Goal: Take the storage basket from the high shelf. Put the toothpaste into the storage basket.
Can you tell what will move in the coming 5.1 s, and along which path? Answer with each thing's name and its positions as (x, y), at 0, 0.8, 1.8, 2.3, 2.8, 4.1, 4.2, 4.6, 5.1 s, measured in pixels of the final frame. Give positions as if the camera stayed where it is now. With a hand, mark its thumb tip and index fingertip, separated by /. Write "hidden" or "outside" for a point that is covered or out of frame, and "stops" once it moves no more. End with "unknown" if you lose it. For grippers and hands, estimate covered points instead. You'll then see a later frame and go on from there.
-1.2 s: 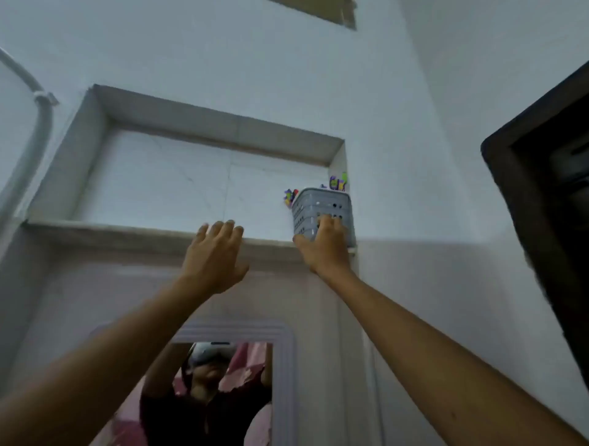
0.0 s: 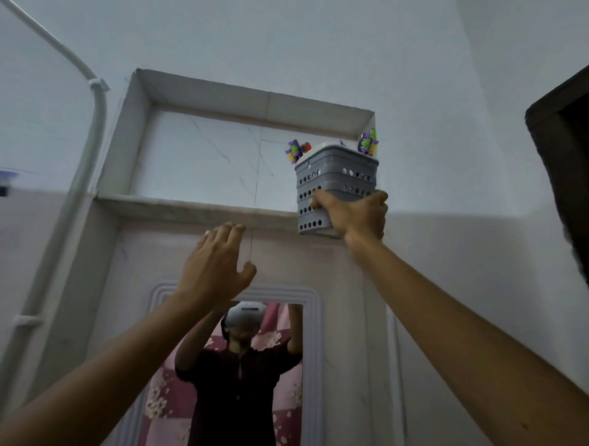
gray perforated toothbrush basket: (335, 189) outside outside outside outside outside outside outside outside
left hand: (254, 262)/(242, 225) outside outside outside outside outside outside outside outside
right hand: (310, 193)/(363, 195) outside outside outside outside outside outside outside outside

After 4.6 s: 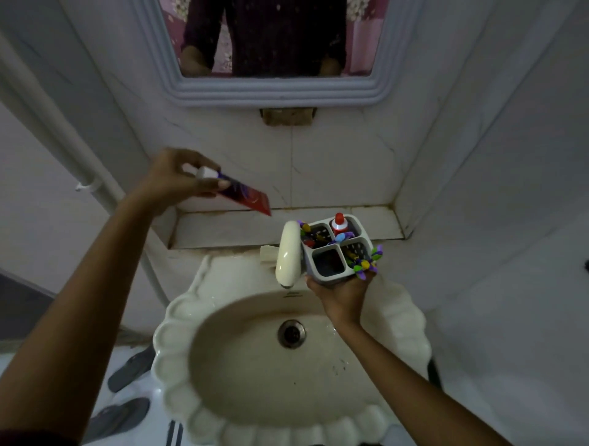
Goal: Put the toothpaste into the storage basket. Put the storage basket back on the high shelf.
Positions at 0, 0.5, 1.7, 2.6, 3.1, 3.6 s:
gray perforated toothbrush basket: (338, 250) (339, 250) (336, 244) outside hidden hidden
red toothpaste tube with red cap: (340, 227) (340, 225) (335, 217) outside hidden hidden
blue and red toothpaste tube with white cap: (237, 191) (330, 227) (329, 255) outside hidden hidden
left hand: (226, 182)/(220, 169) (323, 215)/(334, 189) (258, 194)/(250, 185) outside unknown
right hand: (304, 275)/(353, 254) (307, 279)/(356, 250) (309, 274)/(356, 246) outside unknown

